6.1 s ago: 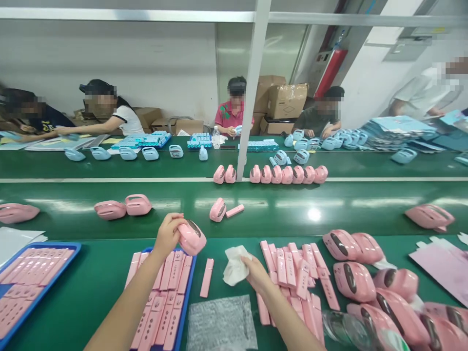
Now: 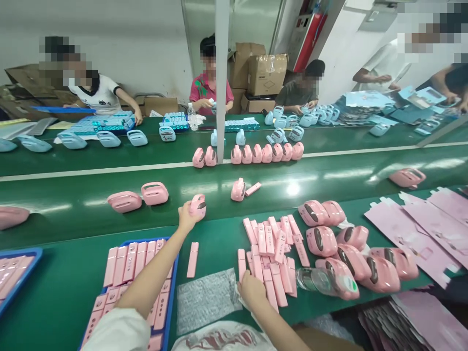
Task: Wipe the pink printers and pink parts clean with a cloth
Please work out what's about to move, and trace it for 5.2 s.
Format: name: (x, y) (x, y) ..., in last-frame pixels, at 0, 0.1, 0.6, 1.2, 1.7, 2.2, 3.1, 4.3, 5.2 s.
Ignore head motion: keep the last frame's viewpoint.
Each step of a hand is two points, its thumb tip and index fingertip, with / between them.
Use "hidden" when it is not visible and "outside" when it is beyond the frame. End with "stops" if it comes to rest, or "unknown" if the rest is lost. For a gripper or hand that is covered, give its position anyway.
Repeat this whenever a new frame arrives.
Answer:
pink printer with handle: (197, 207) (193, 195) stops
pink printer with handle: (154, 193) (154, 193) (154, 193) (167, 205) (171, 242) (172, 296) (188, 315) (182, 324) (191, 280)
white cloth: (240, 295) (239, 293) (212, 240) (221, 269) (202, 287) (200, 242) (228, 291) (209, 261) (232, 260)
pink stick-shaped part: (241, 263) (238, 259) (212, 200) stops
left hand: (199, 213)/(193, 200) (196, 207)/(189, 195) (178, 201)/(174, 193) (159, 204)/(163, 200) (150, 240)/(160, 232) (165, 264)/(164, 265) (173, 265)/(182, 248) (202, 312)/(178, 274) (173, 265)/(188, 251)
right hand: (244, 281)/(246, 277) (245, 279)/(245, 272) (212, 228)/(217, 218) (211, 261)/(209, 250) (189, 282)/(184, 266) (207, 251)/(197, 238) (221, 292)/(209, 270) (203, 316)/(185, 287) (222, 293)/(210, 265)

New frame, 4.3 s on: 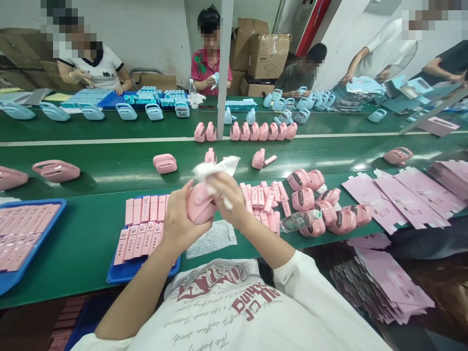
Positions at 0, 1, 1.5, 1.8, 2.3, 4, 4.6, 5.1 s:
pink printer with handle: (200, 203) (204, 184) (205, 192) (206, 189) (206, 189) (160, 156) (171, 157) (171, 157)
pink printer with handle: (165, 163) (165, 163) (165, 163) (165, 163) (165, 163) (165, 163) (193, 160) (175, 167)
white cloth: (217, 170) (232, 182) (215, 192) (214, 203) (213, 218) (243, 199) (241, 199) (206, 187)
pink stick-shaped part: hidden hidden hidden hidden hidden (241, 182) (238, 184) (192, 159)
left hand: (210, 215)/(194, 184) (190, 181)/(198, 180) (193, 193)/(207, 190) (187, 187)/(211, 192) (202, 198)/(198, 184) (164, 157)/(156, 151) (188, 167)/(189, 167) (165, 166)/(162, 169)
right hand: (213, 199)/(201, 187) (224, 201)/(215, 186) (212, 207)/(203, 196) (229, 185)/(210, 188) (226, 186)/(209, 188) (247, 199)/(244, 201) (244, 202)/(245, 199) (203, 177)/(203, 179)

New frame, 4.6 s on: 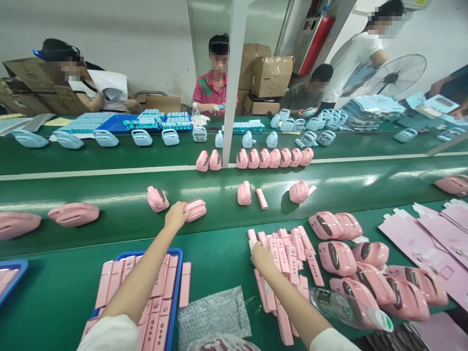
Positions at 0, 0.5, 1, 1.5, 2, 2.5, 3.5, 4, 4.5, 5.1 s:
pink printer with handle: (194, 210) (146, 299) hidden hidden hidden hidden hidden hidden hidden hidden
white cloth: (254, 250) (210, 238) (170, 322) outside (228, 309) (242, 339) (236, 324) (241, 316) (249, 318) outside
pink stick-shaped part: (253, 242) (191, 219) stops
left hand: (188, 210)/(190, 210) (150, 243)/(148, 240) (160, 293)/(157, 283) outside/(166, 333) (164, 325)/(197, 286) outside/(175, 296) outside/(196, 290) unknown
right hand: (258, 255)/(258, 248) (207, 225)/(206, 227) outside (227, 298)/(174, 308) outside/(210, 285) outside/(210, 336) outside/(215, 290) outside/(222, 278) outside/(231, 294) unknown

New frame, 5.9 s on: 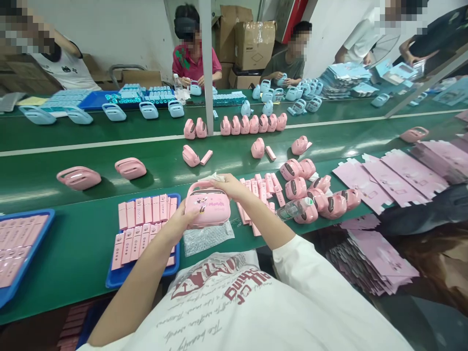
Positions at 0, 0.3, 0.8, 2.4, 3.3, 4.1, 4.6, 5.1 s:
pink printer with handle: (208, 205) (202, 202) (185, 189) (175, 163) stops
pink printer with handle: (131, 168) (131, 168) (131, 168) (147, 158) (152, 185) (160, 169) (194, 194) (203, 209)
white cloth: (212, 179) (200, 178) (187, 199) (228, 196) (194, 190) (200, 187) (215, 215) (215, 201)
pink stick-shaped part: hidden hidden hidden (220, 188) (187, 169) (208, 164) stops
left hand: (197, 206)/(200, 195) (187, 190)/(202, 196) (181, 191)/(192, 190) (149, 173)/(142, 162) (139, 199)/(149, 195) (166, 192)/(172, 185) (191, 196)/(198, 187) (201, 237)/(189, 210)
right hand: (205, 179)/(205, 184) (203, 174)/(196, 184) (189, 220)/(181, 225) (225, 196)/(224, 192) (189, 177)/(189, 180) (203, 176)/(192, 176) (207, 227)/(199, 196) (207, 242)/(208, 201)

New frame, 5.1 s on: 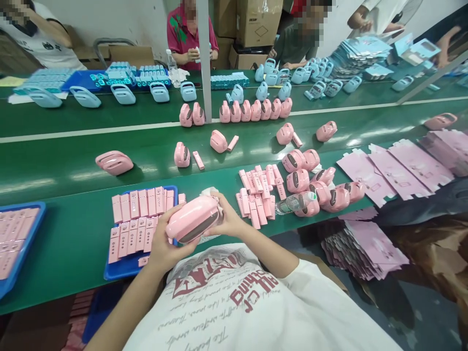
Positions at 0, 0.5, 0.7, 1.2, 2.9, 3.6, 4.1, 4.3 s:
pink printer with handle: (194, 219) (193, 270) (197, 226) (197, 248) (191, 199) (187, 212) (178, 204) (182, 209)
white cloth: (212, 197) (216, 213) (212, 190) (216, 203) (195, 203) (208, 236) (192, 204) (194, 195)
left hand: (198, 235)/(183, 207) (191, 277)/(182, 239) (201, 249)/(192, 212) (202, 256)/(190, 215) (200, 216)/(182, 191) (187, 220)/(180, 194) (166, 195)/(183, 194) (165, 195)/(174, 194)
right hand: (203, 242)/(204, 197) (208, 301)/(213, 224) (209, 270)/(209, 200) (208, 275)/(216, 202) (199, 232)/(188, 220) (198, 189)/(190, 199) (190, 226)/(176, 226) (193, 218)/(181, 205)

